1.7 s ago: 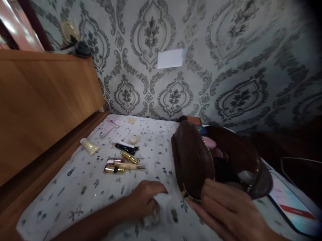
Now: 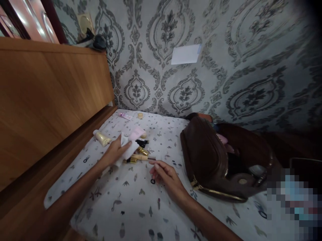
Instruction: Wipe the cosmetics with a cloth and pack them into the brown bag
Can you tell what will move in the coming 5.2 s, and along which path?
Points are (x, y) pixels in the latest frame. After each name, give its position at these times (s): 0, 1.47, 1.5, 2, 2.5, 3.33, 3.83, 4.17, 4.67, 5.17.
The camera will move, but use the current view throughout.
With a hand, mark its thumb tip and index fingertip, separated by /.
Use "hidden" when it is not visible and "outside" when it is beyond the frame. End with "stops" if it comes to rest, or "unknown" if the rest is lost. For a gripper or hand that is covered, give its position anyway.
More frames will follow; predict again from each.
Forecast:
white cloth: (126, 150) (118, 148) (122, 147) (140, 157) (164, 179) (158, 151) (171, 167) (182, 180) (259, 223) outside
pink cosmetic tube: (135, 135) (139, 168) (139, 170) (139, 166) (139, 162) stops
cream tube with white cap: (102, 138) hidden hidden (151, 177) (168, 160) (160, 190) (172, 171) (225, 178) outside (264, 169)
left hand: (130, 142)/(128, 140) (123, 137)/(120, 128) (127, 140)/(123, 129) (149, 146)/(148, 152) (169, 177)/(170, 166) (159, 157)/(157, 145) unknown
right hand: (154, 163)/(149, 164) (139, 157)/(138, 149) (138, 158)/(136, 148) (149, 183)/(149, 160) (174, 169)/(168, 158) (173, 172)/(156, 170) (190, 175)/(181, 158) (251, 202)/(235, 182) outside (274, 165)/(267, 169)

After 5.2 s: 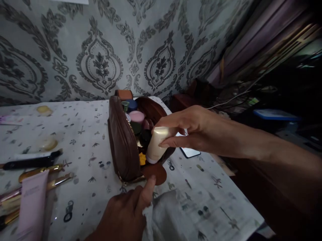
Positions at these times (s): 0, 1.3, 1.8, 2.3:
white cloth: (164, 216) hidden hidden (153, 212)
cream tube with white cap: (159, 143) (172, 148) (174, 145) (169, 147)
right hand: (159, 145)/(158, 148) (170, 149)/(169, 148) (169, 141)/(157, 136) (166, 138)/(152, 128)

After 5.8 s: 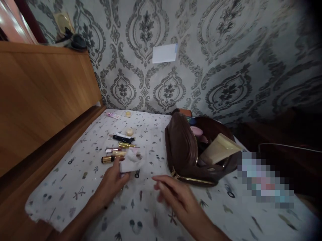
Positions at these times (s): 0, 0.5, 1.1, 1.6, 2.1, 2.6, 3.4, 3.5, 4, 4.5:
white cloth: (133, 161) (150, 174) (137, 160) (136, 167) (140, 199) (150, 206) (226, 206) (220, 198) (209, 191) (212, 195)
pink cosmetic tube: (126, 161) (144, 167) (140, 195) (145, 185) (150, 179) (156, 171) (310, 177) outside (222, 133) hidden
left hand: (129, 171)/(127, 160) (140, 182)/(141, 166) (134, 162)/(132, 173) (140, 178)/(143, 178) (151, 215)/(154, 212) (149, 210)/(150, 192) (185, 188)/(211, 178) (192, 181)/(216, 173) (195, 181)/(206, 176) (196, 183)/(207, 176)

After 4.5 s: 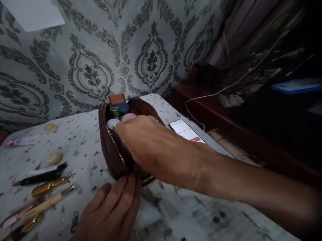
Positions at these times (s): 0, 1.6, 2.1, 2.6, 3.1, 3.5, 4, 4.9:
white cloth: (148, 214) (155, 226) (136, 231) (119, 236) (104, 240) (0, 211) outside outside
slim beige makeup tube: (46, 204) (46, 204) (46, 204) (46, 204) (46, 204) (46, 204) (45, 204) (29, 231)
left hand: (131, 208)/(142, 184) (140, 227)/(150, 210) (134, 212)/(142, 201) (135, 211)/(141, 196) (82, 235)/(91, 231) outside outside outside

